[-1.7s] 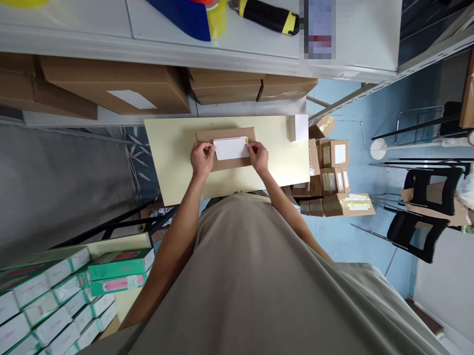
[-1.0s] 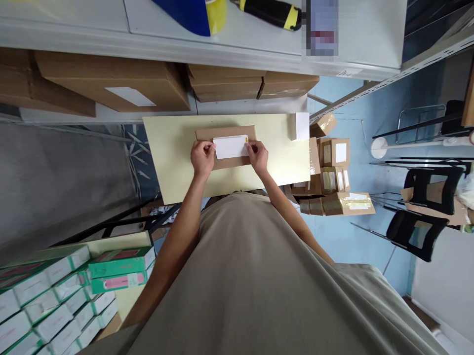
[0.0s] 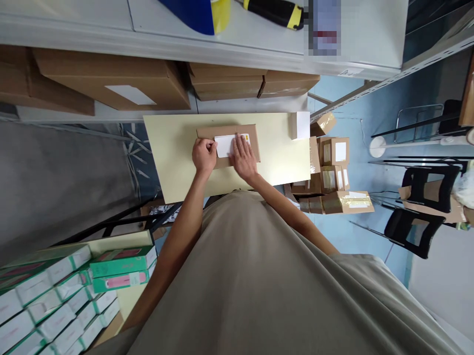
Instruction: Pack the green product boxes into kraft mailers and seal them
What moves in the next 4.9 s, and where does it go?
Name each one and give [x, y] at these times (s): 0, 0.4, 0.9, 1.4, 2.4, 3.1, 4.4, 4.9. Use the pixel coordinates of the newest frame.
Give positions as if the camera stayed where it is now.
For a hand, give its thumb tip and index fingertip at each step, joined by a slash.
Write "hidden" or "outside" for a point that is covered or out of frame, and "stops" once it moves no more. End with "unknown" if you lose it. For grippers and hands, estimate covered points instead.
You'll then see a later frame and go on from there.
white shipping label: [230, 145] [233, 144] [232, 146] [230, 145] [234, 151] [330, 199] hidden hidden
sealed kraft mailer box: [228, 146] [228, 146] [228, 146] [228, 146] [229, 156] [321, 207] [356, 176] [348, 168]
left hand: [214, 143]/[214, 146] [215, 143]/[214, 146] [215, 144]/[218, 141] [232, 165]/[229, 148] [216, 177]/[201, 159] [314, 205]/[307, 189] [354, 184]/[346, 168] [351, 179]/[345, 171]
right hand: [229, 152]/[231, 139] [215, 168]/[217, 149] [221, 157]/[222, 140] [236, 158]/[234, 143] [248, 175]/[258, 161] [336, 222]/[331, 218] [370, 170]/[368, 171] [355, 167]/[355, 166]

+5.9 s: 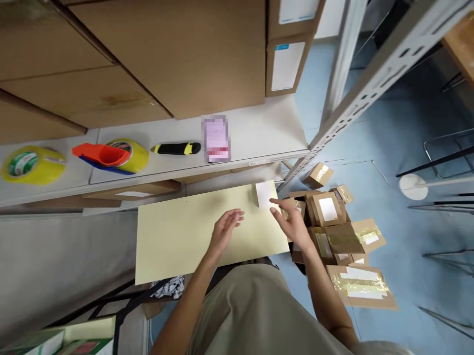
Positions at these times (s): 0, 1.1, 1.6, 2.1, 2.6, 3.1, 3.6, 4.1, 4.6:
left hand: [240, 213]/[241, 211] [208, 157]/[204, 151] [209, 154]/[205, 150] [204, 161]/[196, 160] [138, 353]/[128, 351] outside outside outside unknown
right hand: [271, 208]/[267, 201] [218, 152]/[220, 130] [214, 152]/[221, 130] [223, 157]/[226, 132] [184, 311]/[178, 294] outside outside outside/[98, 354] outside/[123, 337]

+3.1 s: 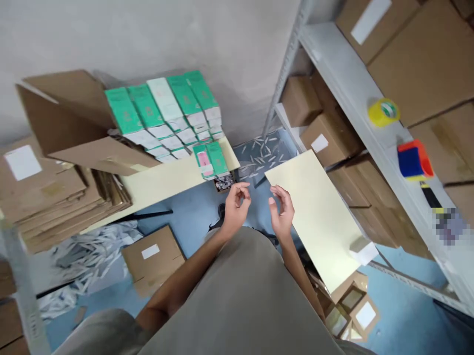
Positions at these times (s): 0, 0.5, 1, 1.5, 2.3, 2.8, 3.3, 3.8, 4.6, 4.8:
green product box: [217, 158] [208, 153] [212, 155] [260, 171] [344, 213] [354, 226] [369, 219] [369, 212] [361, 210] [358, 211]
left hand: [249, 196]/[248, 187] [210, 181]/[210, 170] [208, 181]/[208, 171] unknown
right hand: [271, 198]/[273, 187] [212, 171]/[217, 164] [217, 175]/[222, 165] [254, 188]/[263, 189] [351, 226]/[354, 221] [343, 235]/[358, 218] [350, 223]/[340, 216] [355, 221]/[334, 212] [350, 212]/[354, 208] [349, 215]/[353, 207]

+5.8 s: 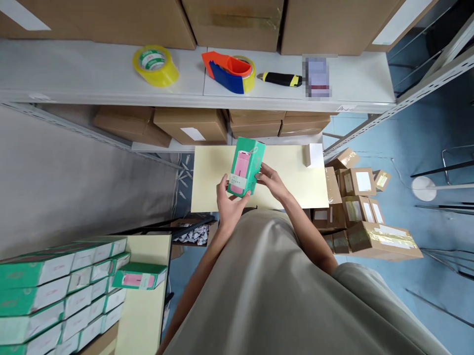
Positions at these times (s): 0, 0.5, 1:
left hand: [249, 192]/[229, 174] [228, 185]/[233, 184] [233, 187]/[245, 189]
right hand: [255, 174]/[251, 165] [262, 162]/[262, 147] [258, 156]/[257, 149]

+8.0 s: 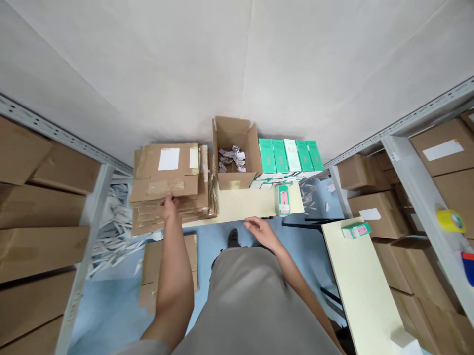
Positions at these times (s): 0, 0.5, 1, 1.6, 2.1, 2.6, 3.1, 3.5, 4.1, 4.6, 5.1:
foldable kraft mailer box: [167, 172] [199, 90] [380, 236] [393, 278] [404, 278] [408, 277] [416, 280] [420, 285] [396, 278] [391, 275] [414, 280]
left hand: [169, 190]/[166, 196] [200, 170]/[186, 160] [333, 214]/[331, 207] [368, 253]/[370, 251] [381, 260]/[371, 255] [381, 259]/[374, 255] [391, 254]/[385, 250] [397, 269]/[390, 265] [376, 257]/[383, 252] [374, 255]/[374, 257] [398, 255]/[398, 257]
right hand: [245, 224]/[243, 222] [291, 218]/[286, 214] [406, 282]/[414, 281] [395, 300]/[390, 297] [412, 304]/[392, 292] [412, 297]/[398, 293] [411, 306]/[400, 301] [409, 302]/[396, 296] [388, 291]/[386, 293] [385, 292]/[385, 291] [420, 296]/[415, 292]

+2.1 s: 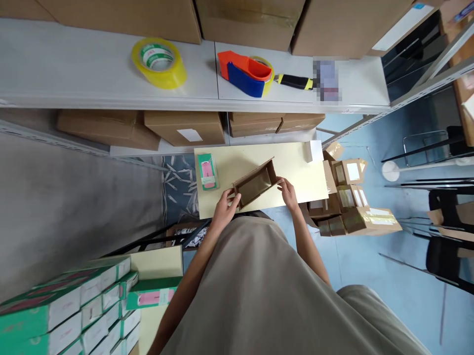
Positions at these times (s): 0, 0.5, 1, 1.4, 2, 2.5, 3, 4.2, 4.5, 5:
foldable kraft mailer box: [256, 184] [254, 181] [259, 172] [265, 166] [261, 172] [258, 173] [259, 172] [239, 168] stops
orange and blue tape dispenser: [245, 74] [245, 74] [245, 74] [245, 74] [245, 74] [245, 74] [245, 74] [254, 158] [254, 166] [251, 175]
left hand: [238, 193]/[236, 190] [238, 191]/[235, 189] [233, 174]/[230, 173] [249, 177]/[247, 174] [241, 175]/[236, 162] [239, 177]/[242, 173] [236, 161]/[240, 159] [247, 173]/[244, 170] [254, 184]/[250, 180] [242, 181]/[239, 174]
right hand: [281, 177]/[273, 177] [275, 177]/[274, 175] [282, 181]/[279, 181] [280, 178]/[277, 178] [275, 171]/[276, 172] [276, 172]/[275, 169] [277, 156]/[275, 155] [252, 169]/[252, 167] [253, 180]/[252, 177] [249, 185]/[250, 185]

